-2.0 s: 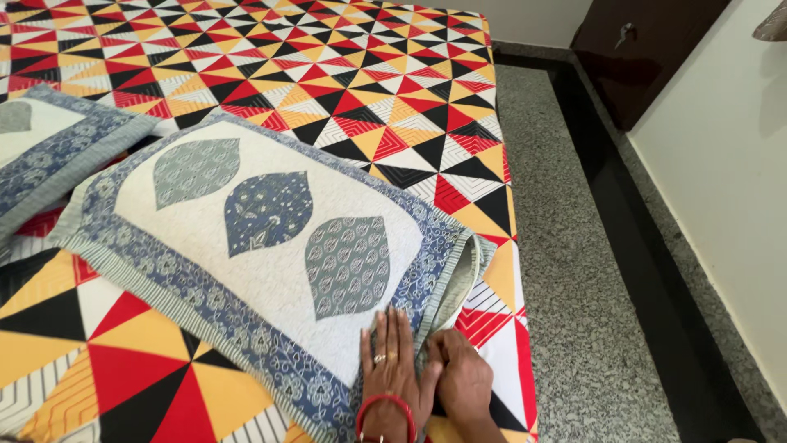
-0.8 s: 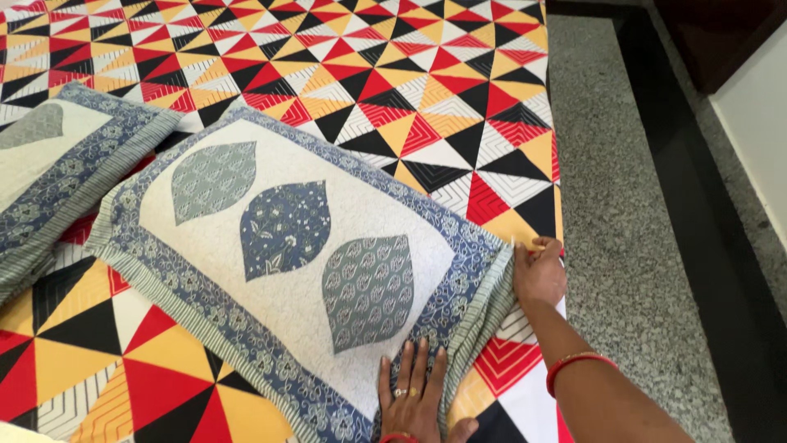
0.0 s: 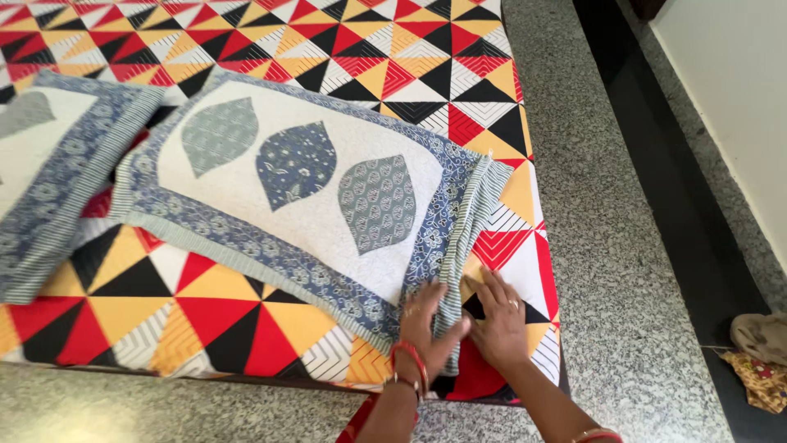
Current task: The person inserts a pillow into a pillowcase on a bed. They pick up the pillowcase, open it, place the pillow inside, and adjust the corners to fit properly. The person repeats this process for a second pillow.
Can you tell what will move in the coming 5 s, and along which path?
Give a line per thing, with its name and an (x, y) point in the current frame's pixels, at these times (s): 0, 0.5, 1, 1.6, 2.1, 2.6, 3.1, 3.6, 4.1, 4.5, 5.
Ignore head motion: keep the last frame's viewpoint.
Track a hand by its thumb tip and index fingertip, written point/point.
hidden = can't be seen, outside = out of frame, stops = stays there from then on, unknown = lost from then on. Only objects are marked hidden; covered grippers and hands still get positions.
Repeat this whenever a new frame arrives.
pillow in blue and white leaf-print pillowcase: (299, 172) (290, 159) (295, 170) (262, 146) (208, 33) outside outside outside outside outside (321, 59)
left hand: (464, 320)/(443, 283) (440, 352)/(450, 387) (419, 328)/(433, 340) (162, 237)/(199, 243) unknown
right hand: (463, 315)/(470, 274) (464, 327)/(466, 289) (499, 182)/(491, 206) (455, 51)/(465, 69) outside unknown

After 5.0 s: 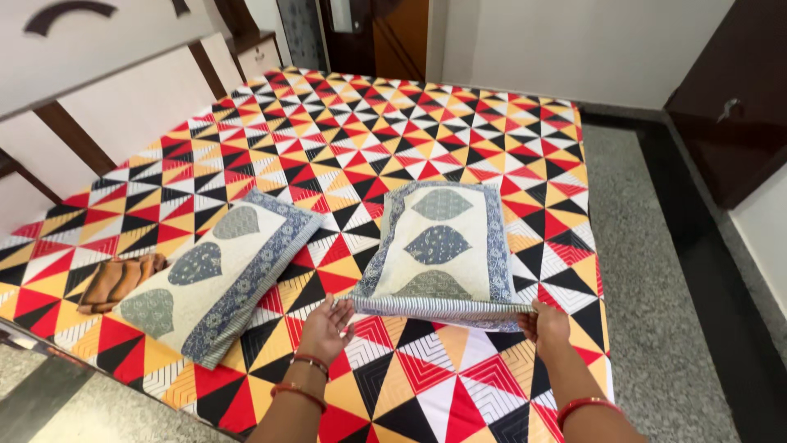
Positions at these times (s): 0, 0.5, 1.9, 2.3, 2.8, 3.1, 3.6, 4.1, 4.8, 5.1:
pillow in blue and white leaf-print pillowcase: (439, 252) (441, 252) (440, 263) (467, 310) (464, 309) (471, 308) (472, 296) (463, 297) (454, 304) (436, 296)
left hand: (329, 297)/(339, 304) (353, 277)/(363, 279) (386, 319)/(380, 336) (417, 386)/(421, 401) (378, 374)/(375, 390) (349, 333)/(350, 340) (355, 271)/(358, 276) (394, 258)/(390, 267) (365, 256)/(372, 263) (342, 267)/(345, 275)
right hand: (535, 301)/(529, 311) (526, 286)/(521, 294) (499, 290)/(505, 305) (556, 342)/(573, 351) (488, 363)/(503, 342) (463, 358)/(481, 344) (451, 336)/(488, 314) (443, 338)/(475, 314) (437, 341)/(471, 315) (425, 346)/(461, 319)

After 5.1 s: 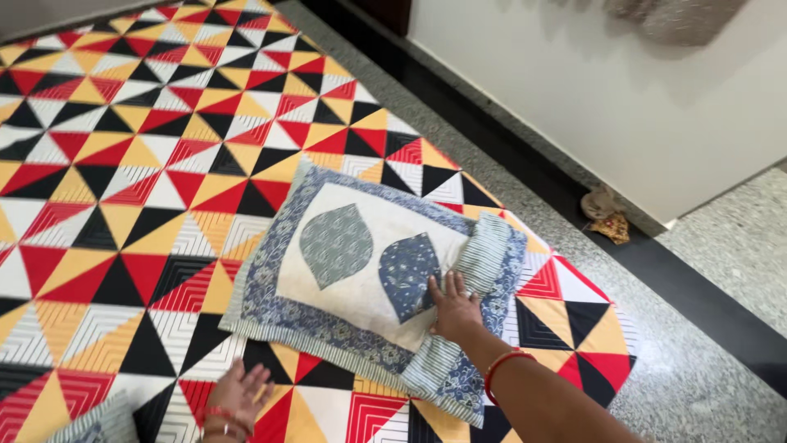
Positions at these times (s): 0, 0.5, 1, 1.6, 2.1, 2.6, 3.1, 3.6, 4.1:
left hand: (236, 361)/(244, 362) (244, 400)/(254, 397) (238, 426)/(250, 414) outside outside outside unknown
right hand: (432, 333)/(432, 275) (462, 394)/(478, 336) (504, 366)/(526, 312) (513, 332)/(526, 278) (495, 344)/(515, 287) (382, 393)/(377, 356) outside unknown

